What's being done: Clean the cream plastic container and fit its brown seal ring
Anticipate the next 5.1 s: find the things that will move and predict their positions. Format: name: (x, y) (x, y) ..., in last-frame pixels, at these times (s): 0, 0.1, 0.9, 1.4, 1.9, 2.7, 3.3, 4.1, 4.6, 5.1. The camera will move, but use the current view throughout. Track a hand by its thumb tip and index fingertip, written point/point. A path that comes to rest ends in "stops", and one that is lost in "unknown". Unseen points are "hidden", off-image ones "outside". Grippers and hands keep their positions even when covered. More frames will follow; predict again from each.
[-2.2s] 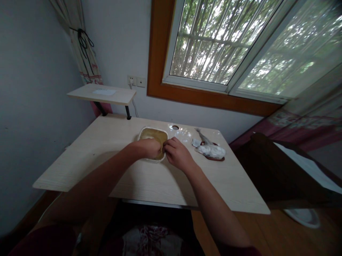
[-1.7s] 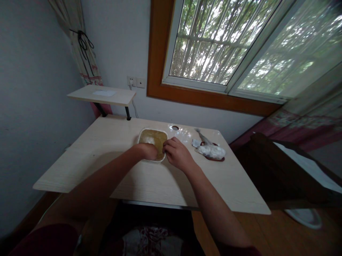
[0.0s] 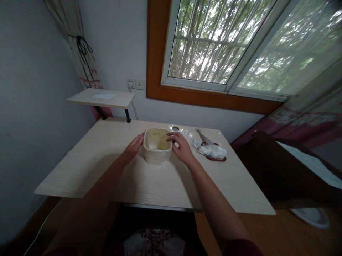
left hand: (144, 138)/(148, 133) (144, 138)/(148, 135) (146, 143)/(144, 137) (144, 142)/(144, 139) (144, 152)/(143, 143) (143, 151)/(142, 143) (144, 148)/(141, 133) (141, 153)/(142, 137) (154, 152)/(152, 133) (146, 155)/(147, 141)
right hand: (173, 143)/(167, 141) (173, 144)/(168, 136) (171, 145)/(172, 140) (173, 146)/(172, 141) (173, 152)/(173, 144) (171, 158)/(172, 145) (175, 149)/(181, 137) (166, 159)/(174, 138) (165, 152)/(172, 134) unknown

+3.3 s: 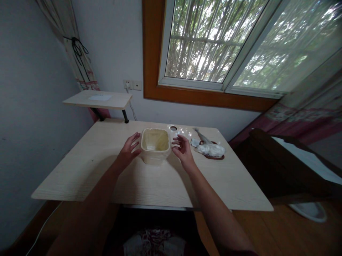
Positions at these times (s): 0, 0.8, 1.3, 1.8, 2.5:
left hand: (141, 149)/(138, 134) (138, 154)/(140, 138) (152, 152)/(149, 134) (143, 155)/(145, 141) (148, 135)/(144, 138)
right hand: (173, 149)/(179, 137) (164, 159)/(171, 137) (162, 152)/(169, 134) unknown

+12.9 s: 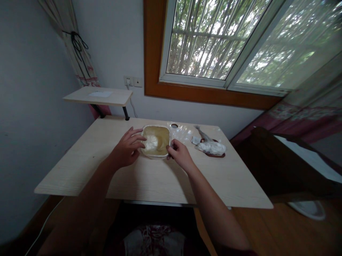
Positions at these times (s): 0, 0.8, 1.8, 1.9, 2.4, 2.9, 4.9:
left hand: (137, 149)/(145, 150) (152, 154)/(154, 156) (141, 152)/(146, 148) (141, 146)/(146, 140) (147, 132)/(147, 129) (147, 131)/(149, 124) (137, 130)/(143, 126)
right hand: (167, 147)/(169, 149) (162, 157)/(162, 150) (167, 150)/(163, 151) (167, 150)/(162, 151) (167, 152)/(161, 153) (166, 155)/(159, 155) (166, 136)/(161, 133)

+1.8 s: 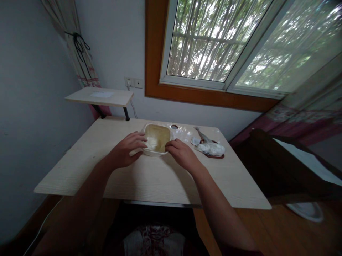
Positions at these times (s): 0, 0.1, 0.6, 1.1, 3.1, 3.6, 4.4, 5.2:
cream plastic container: (157, 139) (157, 139) (154, 141) (151, 143) (156, 145) stops
left hand: (142, 151)/(147, 148) (142, 146)/(147, 140) (148, 133)/(148, 129) (149, 131)/(150, 125) (139, 130)/(144, 126) (148, 147)/(144, 151) (147, 142)/(143, 150) (144, 134)/(145, 143)
right hand: (168, 150)/(163, 151) (168, 151)/(163, 152) (168, 152)/(162, 153) (166, 155)/(160, 155) (167, 136)/(162, 134) (166, 137)/(160, 135) (166, 145)/(163, 129) (166, 139)/(166, 129)

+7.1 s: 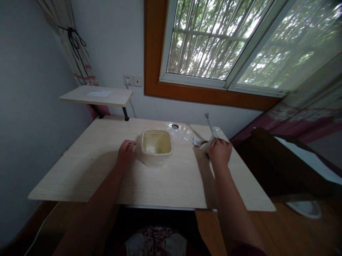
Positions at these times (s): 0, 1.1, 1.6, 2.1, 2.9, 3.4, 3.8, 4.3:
brown seal ring: hidden (218, 153) (220, 149) (195, 131) (169, 131) (173, 129) (166, 131) (160, 137)
left hand: (133, 144)/(136, 144) (133, 144)/(136, 145) (133, 145)/(135, 145) (134, 144)/(136, 145) (133, 144)/(135, 144) (150, 157)/(146, 143) (156, 152)/(149, 138) (149, 149)/(146, 137)

